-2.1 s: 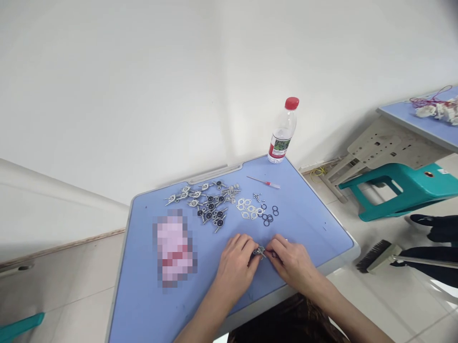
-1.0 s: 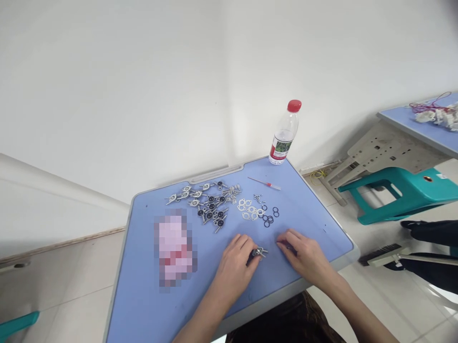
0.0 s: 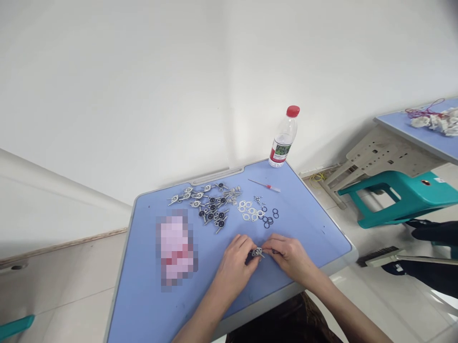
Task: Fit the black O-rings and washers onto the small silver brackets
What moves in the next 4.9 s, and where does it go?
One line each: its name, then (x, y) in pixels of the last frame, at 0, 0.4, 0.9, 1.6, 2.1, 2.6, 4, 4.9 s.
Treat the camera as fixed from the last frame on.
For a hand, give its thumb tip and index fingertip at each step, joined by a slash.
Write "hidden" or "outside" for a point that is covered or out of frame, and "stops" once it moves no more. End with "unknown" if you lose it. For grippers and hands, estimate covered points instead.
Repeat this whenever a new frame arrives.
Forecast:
small precision screwdriver: hidden hidden hidden hidden hidden (270, 255) (261, 237) (262, 235)
right hand: (271, 247)/(262, 255) (269, 245)/(265, 250) (279, 209)/(275, 211) (268, 206)/(266, 207) (258, 243)/(255, 249) (266, 246)/(257, 249) (264, 225)/(259, 231) (259, 235)/(257, 240)

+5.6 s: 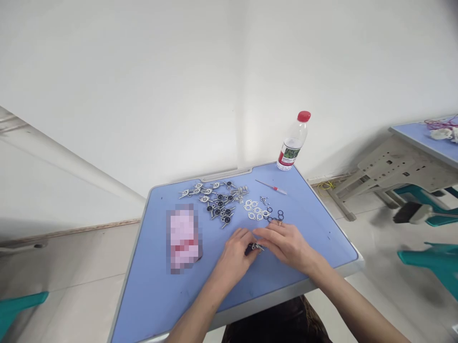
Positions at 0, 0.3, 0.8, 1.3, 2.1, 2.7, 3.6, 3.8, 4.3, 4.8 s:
small precision screwdriver: hidden hidden hidden hidden (262, 240) (263, 238) (270, 239) (271, 235) (277, 242) (275, 244)
left hand: (257, 248)/(260, 246) (257, 249)/(259, 247) (257, 249)/(257, 249) (257, 247)/(256, 252) (257, 249)/(257, 250) (257, 249)/(257, 251) (250, 247)/(256, 238) (249, 253)/(266, 239) (258, 249)/(262, 248) (257, 248)/(261, 251)
right hand: (262, 240)/(253, 234) (269, 239)/(254, 230) (267, 238)/(257, 231) (260, 242)/(265, 245) (268, 239)/(254, 232) (263, 239)/(256, 231) (274, 232)/(269, 229) (273, 226)/(268, 223) (283, 232)/(277, 231) (281, 233)/(276, 232)

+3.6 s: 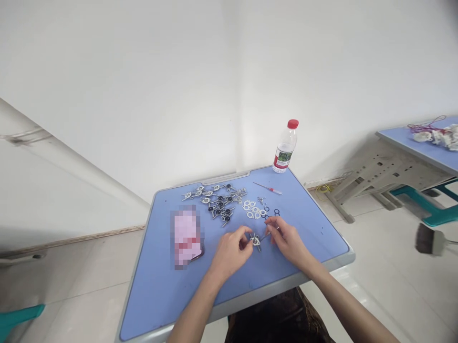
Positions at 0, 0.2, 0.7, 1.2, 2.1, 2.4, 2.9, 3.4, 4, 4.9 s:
left hand: (249, 242)/(254, 234) (248, 247)/(262, 234) (256, 244)/(260, 243) (255, 243)/(259, 246) (251, 239)/(254, 236) (251, 238)/(255, 235) (251, 238)/(254, 235) (253, 239)/(255, 235) (251, 241)/(253, 236) (251, 240)/(255, 239)
right hand: (270, 227)/(265, 225) (269, 222)/(265, 220) (278, 227)/(273, 227) (277, 228)/(272, 227) (271, 201)/(268, 202) (267, 201)/(265, 205) (266, 202)/(263, 204) (266, 209)/(263, 212) (259, 228)/(256, 234) (261, 233)/(254, 237)

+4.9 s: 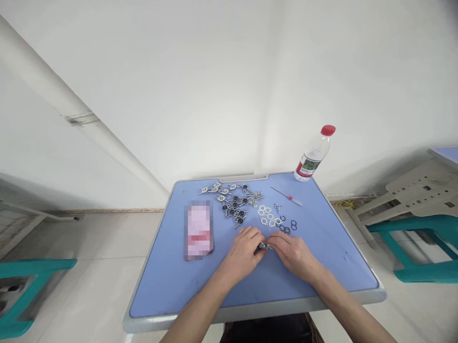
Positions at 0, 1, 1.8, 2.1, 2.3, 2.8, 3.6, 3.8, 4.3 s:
small precision screwdriver: hidden (284, 238) (286, 234) (280, 223) (276, 230) (273, 234) stops
right hand: (275, 243)/(267, 245) (290, 232)/(282, 225) (287, 229)/(276, 230) (278, 208)/(273, 215) (280, 215)/(275, 223) (275, 225)/(272, 233) (269, 239)/(258, 235) (275, 236)/(260, 231) (277, 232)/(265, 227)

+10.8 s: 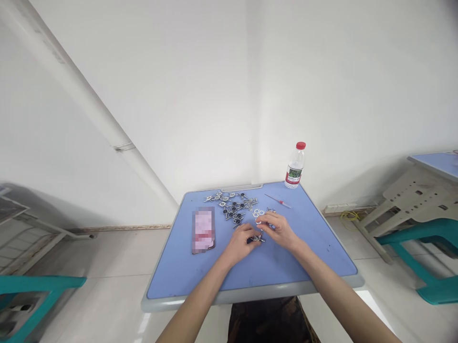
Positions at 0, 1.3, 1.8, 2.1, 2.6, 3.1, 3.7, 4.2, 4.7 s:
right hand: (259, 225)/(254, 223) (259, 223)/(256, 221) (261, 221)/(256, 220) (262, 222)/(254, 218) (261, 222)/(255, 214) (263, 218)/(258, 211) (262, 220)/(258, 213) (261, 222)/(256, 215) (259, 227)/(255, 223)

